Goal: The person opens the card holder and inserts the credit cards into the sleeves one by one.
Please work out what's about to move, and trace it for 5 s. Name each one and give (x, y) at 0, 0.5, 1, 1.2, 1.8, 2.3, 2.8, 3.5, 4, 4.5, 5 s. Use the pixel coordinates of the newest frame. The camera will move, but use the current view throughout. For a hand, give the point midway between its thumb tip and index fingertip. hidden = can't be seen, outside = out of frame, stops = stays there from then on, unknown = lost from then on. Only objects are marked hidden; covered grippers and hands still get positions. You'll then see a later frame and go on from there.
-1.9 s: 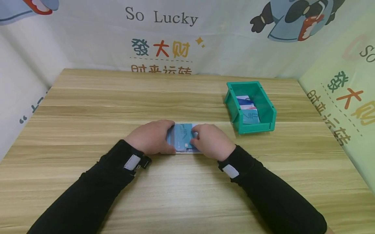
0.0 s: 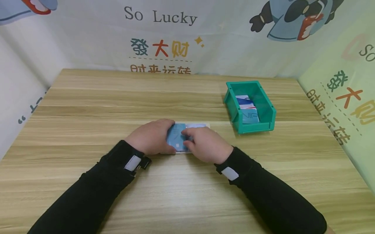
teal VIP card: (250, 116) (250, 116) (250, 116) (250, 116) hidden hidden hidden hidden (247, 111) (249, 109) (255, 92)
right hand: (179, 137) (177, 138) (203, 113) (229, 100) (238, 110) (237, 110) (238, 110) (239, 108) (241, 108) (242, 105) (249, 91)

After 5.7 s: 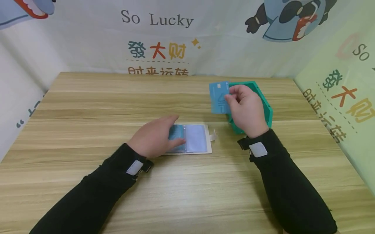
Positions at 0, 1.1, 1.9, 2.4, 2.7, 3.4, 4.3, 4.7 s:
teal VIP card: (220, 98) (184, 122) (178, 131) (178, 134) (178, 135) (179, 136) (180, 136) (182, 136)
left hand: (178, 127) (175, 114) (171, 121) (171, 124) (172, 125) (172, 126) (174, 126) (175, 127)
right hand: (219, 96) (189, 119) (195, 133) stops

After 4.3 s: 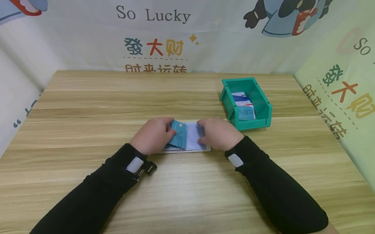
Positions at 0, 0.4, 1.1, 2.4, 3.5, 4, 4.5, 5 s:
teal VIP card: (178, 135) (181, 134) (181, 134) (188, 136) (192, 137) (194, 137) stops
left hand: (172, 124) (173, 125) (174, 130) (179, 136) (184, 141) (185, 142) (173, 133) (173, 137)

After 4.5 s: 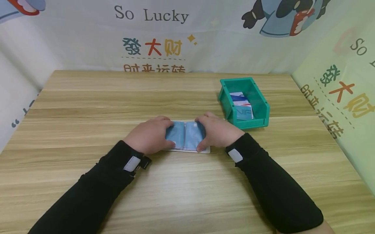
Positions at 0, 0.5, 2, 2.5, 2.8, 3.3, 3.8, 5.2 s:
teal VIP card: (193, 136) (193, 136) (193, 135) (188, 133) (184, 133) (177, 135) (176, 138) hidden
right hand: (190, 134) (189, 135) (189, 121) (183, 119) (181, 123) (177, 136) (177, 142) (232, 107)

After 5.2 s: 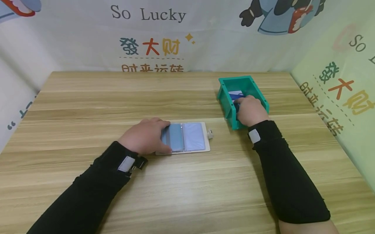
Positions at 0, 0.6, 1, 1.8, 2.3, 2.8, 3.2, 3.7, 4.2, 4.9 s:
teal VIP card: (237, 108) hidden hidden (235, 104) (236, 102) (243, 93) (222, 103) (199, 114) (190, 119) (191, 121)
right hand: (231, 106) (230, 107) (229, 109) (229, 105) (230, 99) (241, 83) (224, 87) (204, 105) (196, 114) (194, 117)

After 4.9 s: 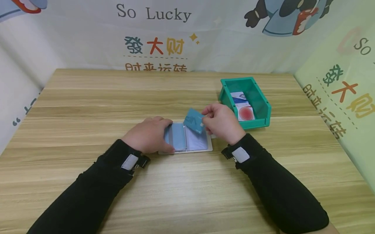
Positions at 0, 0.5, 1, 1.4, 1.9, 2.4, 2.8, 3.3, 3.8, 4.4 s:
teal VIP card: (195, 121) (192, 123) (187, 132) (184, 133) (181, 135) (178, 136) (175, 136) (175, 136) (174, 136) (172, 136)
right hand: (198, 117) (196, 120) (190, 127) (183, 135) (180, 136) (179, 133) (178, 132) (178, 130) (196, 127) (197, 136)

